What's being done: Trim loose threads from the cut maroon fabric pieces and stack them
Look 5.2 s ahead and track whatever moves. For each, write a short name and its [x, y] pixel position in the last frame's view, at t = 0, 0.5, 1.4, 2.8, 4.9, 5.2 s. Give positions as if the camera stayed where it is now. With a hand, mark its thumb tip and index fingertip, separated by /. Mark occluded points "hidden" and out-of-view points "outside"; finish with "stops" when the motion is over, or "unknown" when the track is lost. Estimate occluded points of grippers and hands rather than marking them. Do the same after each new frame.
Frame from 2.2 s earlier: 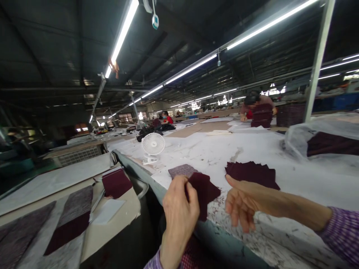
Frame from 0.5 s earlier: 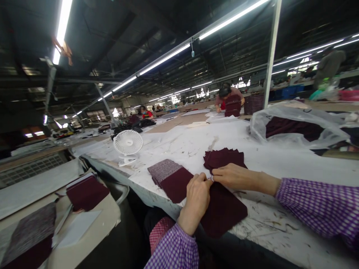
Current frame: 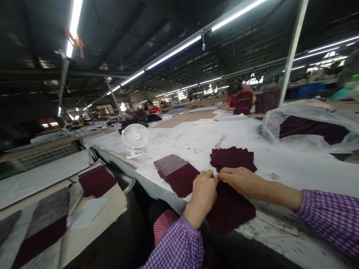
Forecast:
maroon fabric piece: [229, 206] [222, 208] [219, 209] [233, 163] [236, 159] [236, 159]
maroon fabric piece: hidden hidden hidden hidden [206, 124] [193, 193]
left hand: [215, 182]/[219, 185] [202, 184]/[205, 191] [193, 188]/[196, 189] [193, 183]/[195, 184] [185, 179]/[186, 173] [188, 181]/[190, 173]
right hand: [226, 179]/[221, 183] [227, 182]/[217, 187] [220, 182]/[199, 189] [227, 151]/[226, 147] [210, 114]/[209, 117] [202, 200]/[201, 208]

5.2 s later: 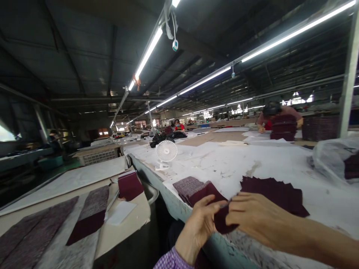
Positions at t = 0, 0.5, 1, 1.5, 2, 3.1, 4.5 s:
maroon fabric piece: [224, 219] [249, 238] [261, 237] [267, 245] [274, 245] [275, 246] [269, 244]
left hand: [219, 204]/[219, 198] [221, 218]/[215, 198] [203, 201]/[202, 195] [249, 207]/[246, 206] [252, 212]/[257, 211] [251, 211]/[257, 218] [236, 212]/[242, 218]
right hand: [235, 228]/[233, 238] [246, 216]/[230, 196] [257, 214]/[239, 199] [265, 222]/[247, 202] [269, 207]/[263, 210] [269, 210]/[264, 212] [267, 218]/[256, 221]

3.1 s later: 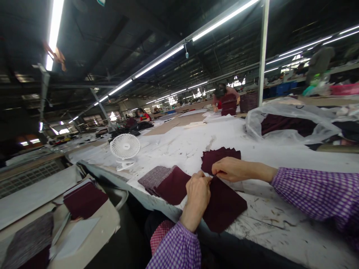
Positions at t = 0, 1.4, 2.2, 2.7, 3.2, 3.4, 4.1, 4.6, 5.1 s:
maroon fabric piece: [223, 203] [219, 204] [216, 206] [215, 207] [214, 206] [212, 185] [216, 162] stops
maroon fabric piece: hidden [168, 182] [168, 182] [168, 182] [168, 182] [168, 182] [163, 184] [101, 201] [165, 181]
left hand: [208, 180]/[213, 184] [197, 186]/[202, 189] [191, 189]/[192, 189] [188, 194]/[191, 195] [186, 194]/[182, 191] [182, 194]/[183, 193] [179, 189]/[179, 188] [105, 194]/[104, 203] [183, 192]/[188, 192]
right hand: [220, 174]/[217, 177] [219, 181]/[212, 187] [219, 181]/[197, 189] [216, 181]/[194, 191] [206, 188]/[192, 188] [207, 167]/[201, 166] [180, 181]/[181, 186] [176, 186]/[172, 183] [192, 165]/[196, 201]

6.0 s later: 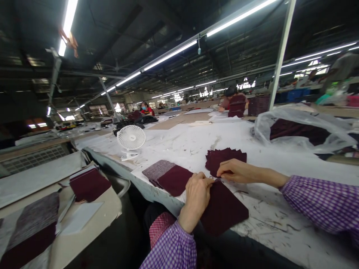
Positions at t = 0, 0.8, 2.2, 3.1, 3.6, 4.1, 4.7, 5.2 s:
maroon fabric piece: [223, 208] [223, 207] [216, 209] [211, 211] [213, 210] [226, 165] [212, 167] [213, 168]
left hand: [210, 183]/[215, 183] [210, 182]/[215, 185] [188, 188]/[192, 191] [185, 190]/[188, 193] [183, 192]/[184, 186] [184, 184]/[185, 181] [170, 179]/[175, 178] [170, 180]/[174, 179]
right hand: [223, 175]/[220, 180] [225, 179]/[222, 182] [217, 182]/[197, 189] [209, 184]/[188, 192] [204, 186]/[185, 187] [223, 154]/[221, 152] [201, 157]/[198, 160] [209, 155]/[207, 154]

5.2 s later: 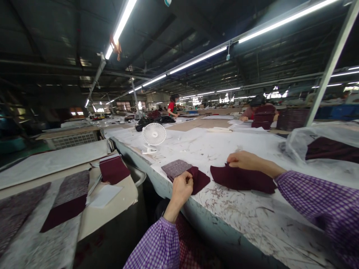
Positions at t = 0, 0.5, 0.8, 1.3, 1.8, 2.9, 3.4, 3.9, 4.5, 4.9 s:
maroon fabric piece: [236, 178] [240, 169] [250, 175] [250, 171] stops
maroon fabric piece: [198, 179] [199, 179] [198, 179] [189, 177] hidden [238, 221] [245, 222] [246, 223] [247, 222] [244, 221]
left hand: [189, 180]/[194, 180] [189, 180]/[193, 180] [189, 180]/[193, 179] [182, 173]/[183, 175] unknown
right hand: [231, 163]/[229, 163] [237, 160]/[233, 155] [263, 165]/[264, 166] [198, 177]/[195, 178] [200, 173]/[200, 176] [257, 221]/[231, 201] [244, 188]/[241, 192] [243, 190]/[243, 195] [244, 185]/[238, 189] [244, 193]/[237, 197]

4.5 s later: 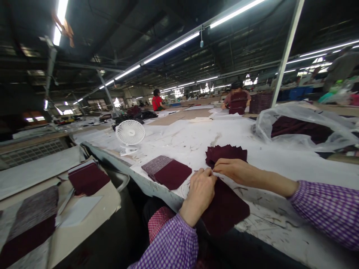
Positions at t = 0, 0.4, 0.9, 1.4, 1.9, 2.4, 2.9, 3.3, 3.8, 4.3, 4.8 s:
maroon fabric piece: [224, 206] [218, 207] [210, 211] [209, 212] [204, 212] [199, 213] [203, 216] [232, 216] [243, 181] [232, 160] [257, 160]
left hand: [215, 178]/[216, 183] [207, 182]/[211, 183] [199, 184]/[202, 189] [189, 185]/[193, 184] [188, 187]/[189, 191] [186, 187]/[189, 190] [184, 188]/[189, 189] [189, 189]/[191, 185] [184, 176]/[185, 181] [183, 180]/[184, 178] [169, 173]/[173, 174]
right hand: [220, 171]/[216, 175] [221, 178]/[216, 183] [224, 181]/[205, 185] [223, 180]/[201, 186] [219, 178]/[197, 186] [216, 180]/[195, 187] [207, 183]/[188, 188] [207, 184]/[199, 180] [216, 152]/[214, 153] [234, 144]/[231, 146] [198, 153]/[191, 153]

